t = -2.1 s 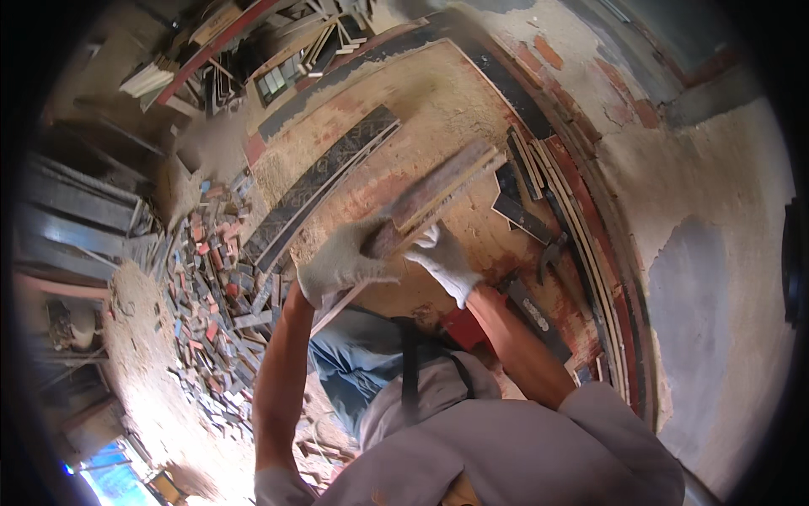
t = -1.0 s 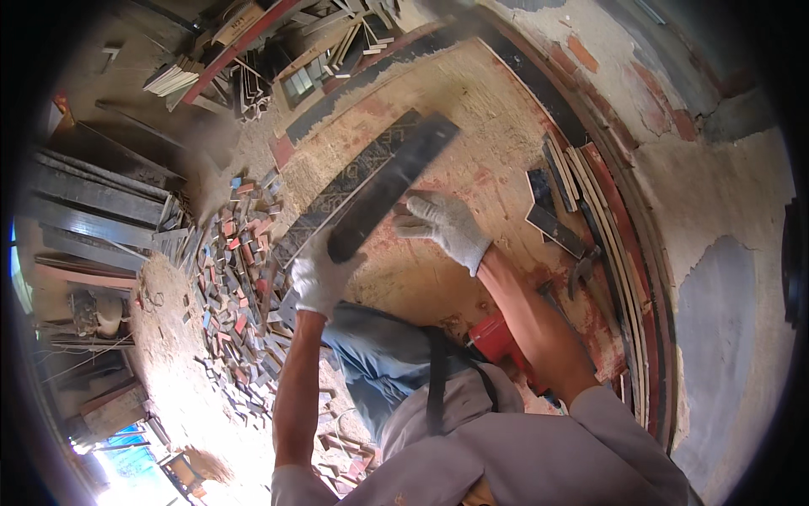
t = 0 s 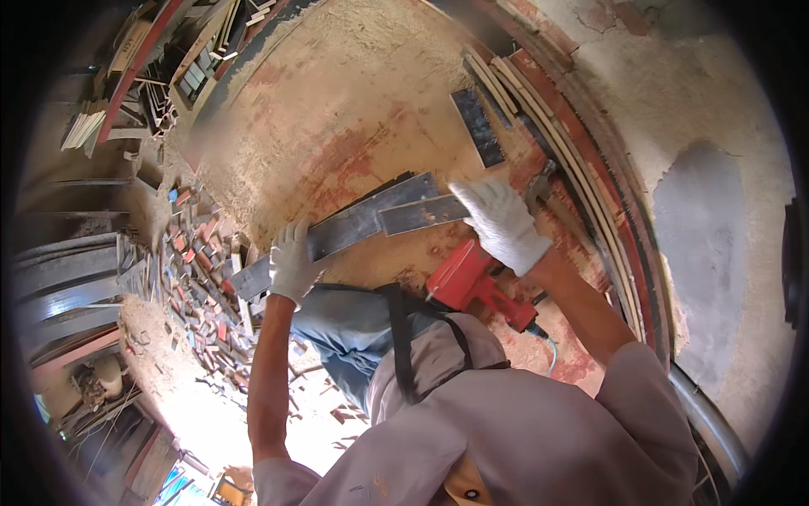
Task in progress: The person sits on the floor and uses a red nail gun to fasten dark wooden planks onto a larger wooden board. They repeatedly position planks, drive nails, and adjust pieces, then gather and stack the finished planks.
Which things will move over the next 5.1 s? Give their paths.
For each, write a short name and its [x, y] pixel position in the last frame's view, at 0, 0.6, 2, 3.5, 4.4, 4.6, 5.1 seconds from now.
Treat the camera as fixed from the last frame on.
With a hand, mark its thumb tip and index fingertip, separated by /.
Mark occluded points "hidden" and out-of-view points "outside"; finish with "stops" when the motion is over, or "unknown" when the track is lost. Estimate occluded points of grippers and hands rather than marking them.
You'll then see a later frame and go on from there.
red nail gun: [478, 283] [475, 277] [472, 279] [478, 279] [515, 249] [510, 237] [486, 236]
long dark plank: [335, 233] [324, 242] [334, 234] [330, 242] [327, 243] [325, 243] [322, 248]
long dark plank with printed pattern: [335, 220] [343, 218] [339, 184] hidden hidden hidden hidden
short dark wood piece: [427, 214] [394, 210] [388, 208] [398, 213] [408, 207] [409, 204] [398, 213]
left hand: [332, 261]/[308, 219] [391, 228]/[375, 196] [359, 177]/[361, 150] [387, 235]/[376, 193] [396, 228]/[384, 191] [395, 228]/[381, 189] [379, 241]/[355, 201]
right hand: [472, 218]/[457, 184] [482, 316]/[506, 264] [473, 306]/[499, 256] [480, 305]/[505, 254] [490, 295]/[484, 270] [488, 292]/[476, 274] [469, 286]/[461, 272]

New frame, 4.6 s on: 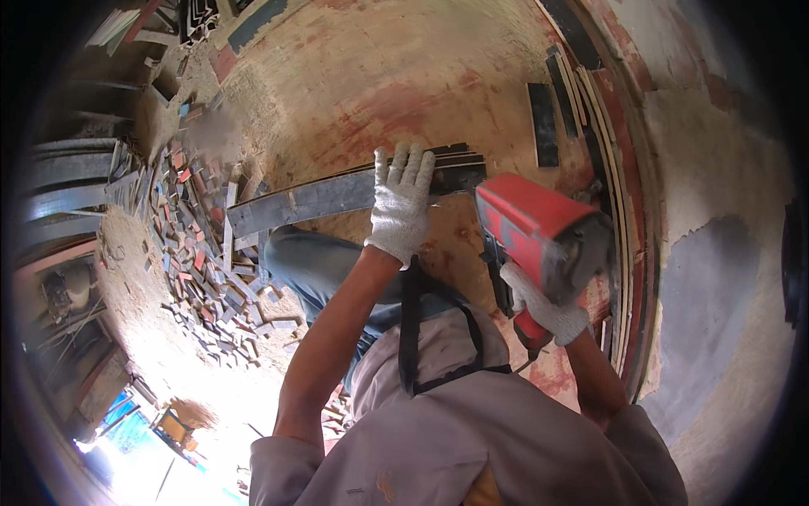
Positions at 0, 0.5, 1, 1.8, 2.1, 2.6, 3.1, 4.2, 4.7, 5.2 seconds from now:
red nail gun: [538, 243] [522, 234] [528, 263] [499, 264] [499, 264] [499, 264] [499, 264] [502, 261] [523, 245] [532, 230]
long dark plank: [348, 194] [343, 198] [347, 196] [180, 185] [207, 165] hidden hidden hidden hidden hidden
short dark wood piece: [447, 178] [434, 183] [438, 179] [221, 101] hidden hidden hidden hidden hidden hidden
short dark wood piece: [544, 124] [544, 124] [544, 124] [544, 124] [541, 108] [532, 122] [443, 164] [440, 166] [443, 168] [447, 167]
left hand: [427, 198]/[428, 154] [406, 207]/[397, 158] [374, 207]/[367, 162] [246, 173]/[187, 139] [387, 192]/[372, 140] [399, 200]/[384, 144] [411, 198]/[430, 162] [421, 193]/[422, 148] [425, 191]/[426, 150] [433, 190]/[434, 149]
right hand: [503, 290]/[495, 269] [492, 280]/[486, 263] [508, 297]/[529, 259] [527, 188]/[548, 168] [514, 140]/[537, 122] [506, 154]/[529, 141] [462, 213]/[464, 205] [493, 292]/[535, 242] [497, 275]/[502, 282] [504, 255]/[507, 259]

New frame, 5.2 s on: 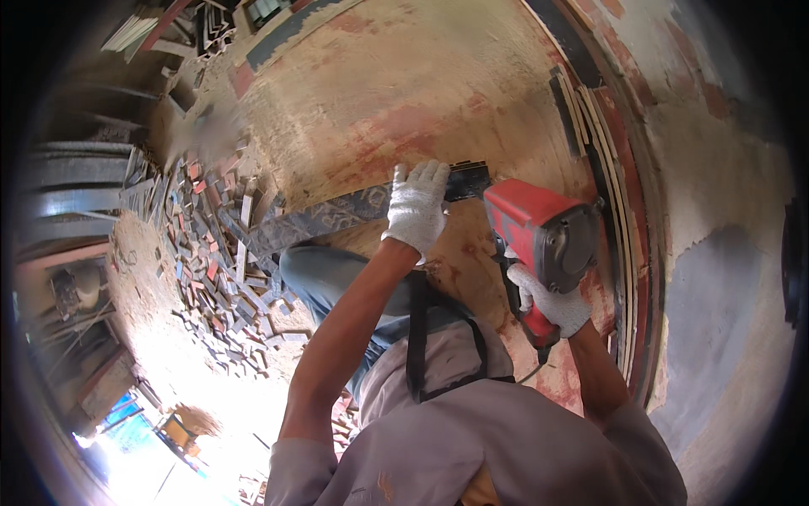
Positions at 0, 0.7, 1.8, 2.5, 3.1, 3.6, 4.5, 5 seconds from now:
red nail gun: [536, 243] [506, 227] [505, 271] [505, 271] [505, 271] [505, 271] [496, 274] [521, 272]
long dark plank with printed pattern: [364, 206] [357, 209] [341, 154] hidden hidden hidden hidden hidden
long blue-black plank: hidden hidden [381, 200] [366, 201] [358, 206] [364, 201] stops
short dark wood piece: [455, 183] [438, 185] [425, 90] hidden hidden hidden hidden hidden
left hand: [442, 205]/[442, 165] [402, 212]/[397, 176] [351, 188]/[326, 146] [368, 222]/[347, 188] [445, 202]/[437, 152] [438, 193]/[432, 158] [417, 203]/[408, 167] [417, 203]/[409, 167]
right hand: [509, 267]/[511, 271] [482, 266]/[475, 246] [502, 224]/[519, 207] [569, 148]/[581, 119] [487, 193]/[476, 171] [525, 265]/[546, 235] [490, 302]/[529, 260] [506, 304]/[536, 259]

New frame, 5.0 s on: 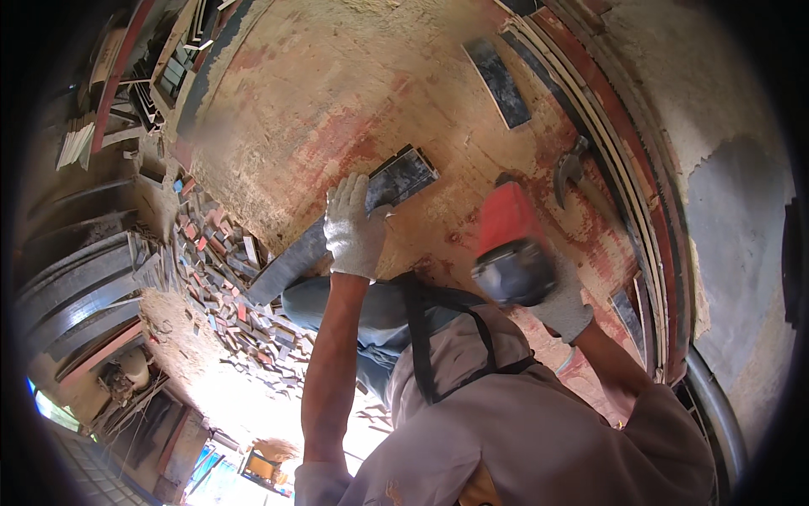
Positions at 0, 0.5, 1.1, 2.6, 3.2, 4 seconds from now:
red nail gun: [516, 247] [502, 209] [473, 206] [512, 266] stops
long blue-black plank: [335, 228] [334, 228] [331, 228] [358, 173] [331, 216] [225, 246]
long dark plank with white smudges: hidden hidden hidden [372, 179] [343, 222] [431, 196]
short dark wood piece: [399, 180] [401, 178] [398, 178] [316, 53] [288, 117] [210, 149]
left hand: [386, 208]/[363, 177] [390, 205]/[368, 174] [394, 205]/[365, 173] [374, 200]/[350, 156] [355, 270]/[343, 218] [255, 290]/[233, 238]
right hand: [507, 286]/[528, 229] [473, 247]/[482, 253] [454, 245]/[456, 239] [367, 315]/[367, 263] [356, 344]/[367, 307] [424, 299]/[390, 281]

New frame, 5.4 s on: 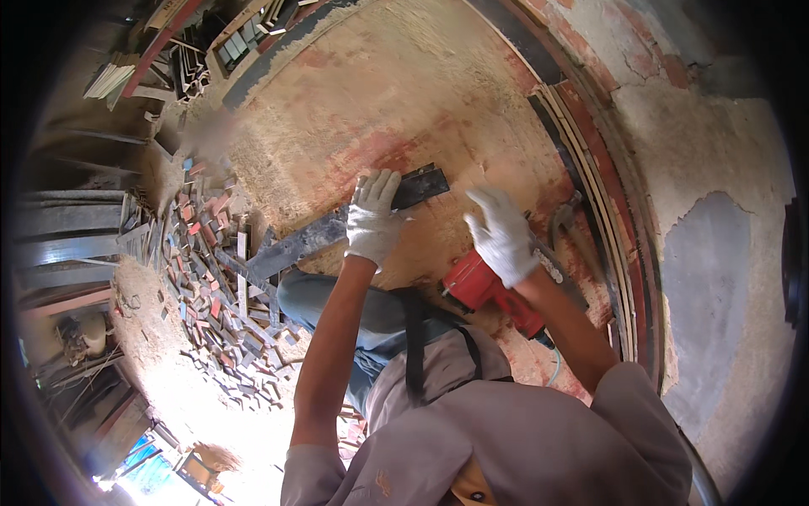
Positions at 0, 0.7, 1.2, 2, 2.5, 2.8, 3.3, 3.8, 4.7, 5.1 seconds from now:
red nail gun: [496, 286] [492, 278] [490, 281] [517, 264] [475, 215] [438, 223] [435, 232] [496, 244] [518, 243] [496, 259]
long dark plank with white smudges: [344, 223] [347, 222] [351, 220] [346, 224] [341, 229] [336, 232] [337, 230] [267, 249] [281, 404] [268, 405]
short dark wood piece with pale smudges: [415, 188] [414, 188] [418, 184] [412, 187] [411, 192] [410, 192] [402, 193] [277, 177] hidden hidden
left hand: [408, 217]/[396, 173] [394, 224]/[384, 184] [394, 223]/[379, 187] [394, 221]/[381, 185] [406, 217]/[392, 183] [404, 214]/[384, 178] [369, 231]/[338, 194] [274, 272]/[247, 262] [297, 412]/[297, 417] [287, 418]/[281, 419]
right hand: [470, 216]/[472, 190] [485, 312]/[518, 266] [485, 315]/[516, 270] [494, 316]/[494, 296] [469, 251]/[469, 245] [451, 250]/[445, 246] [453, 248]/[460, 260] [507, 268]/[534, 230] [514, 271]/[546, 252] [442, 314]/[469, 302]

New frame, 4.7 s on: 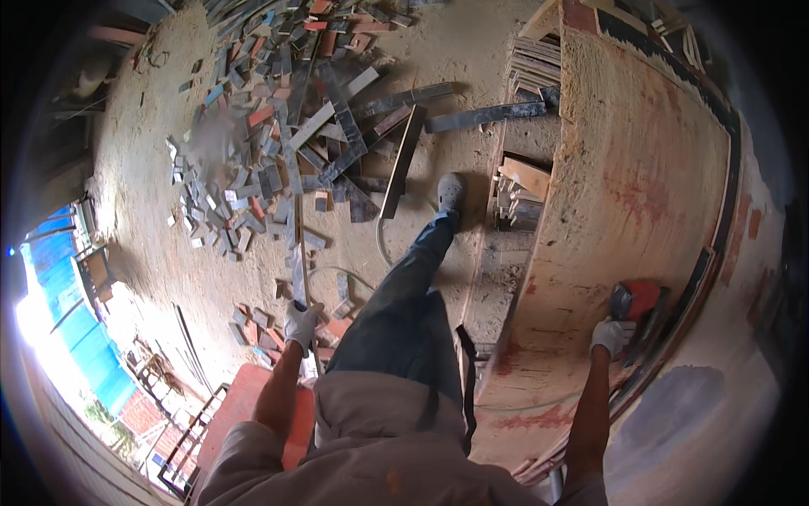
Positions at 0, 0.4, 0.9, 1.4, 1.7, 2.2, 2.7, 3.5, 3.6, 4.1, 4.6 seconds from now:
long blue-black plank: [402, 162] [402, 162] [402, 162] [406, 163] [397, 152] [401, 132] [336, 124] [392, 212] [399, 200] [440, 235] [519, 310]
long dark plank with white smudges: [300, 285] [273, 274] [276, 201] [310, 139] [288, 124] [314, 129] [324, 154] [382, 192] [387, 195] [433, 218] [523, 302]
short dark wood piece with pale smudges: hidden hidden [283, 159] [312, 99] [284, 85] [320, 96] hidden hidden hidden hidden hidden
left hand: [321, 307]/[310, 310] [292, 303]/[276, 297] [282, 243]/[266, 233] [319, 161]/[307, 158] [302, 137]/[290, 136] [322, 149]/[307, 137] [336, 169]/[315, 151] [381, 215]/[387, 199] [382, 209]/[393, 206] [400, 252]/[411, 230] [472, 300]/[492, 280]
right hand: [605, 316]/[629, 321] [559, 312]/[582, 318] [542, 295]/[563, 292] [388, 190]/[421, 180] [402, 175]/[409, 163] [387, 157]/[416, 146] [347, 162]/[364, 132] [383, 228]/[393, 217] [376, 226]/[392, 216] [380, 252]/[401, 241] [502, 293]/[517, 316]

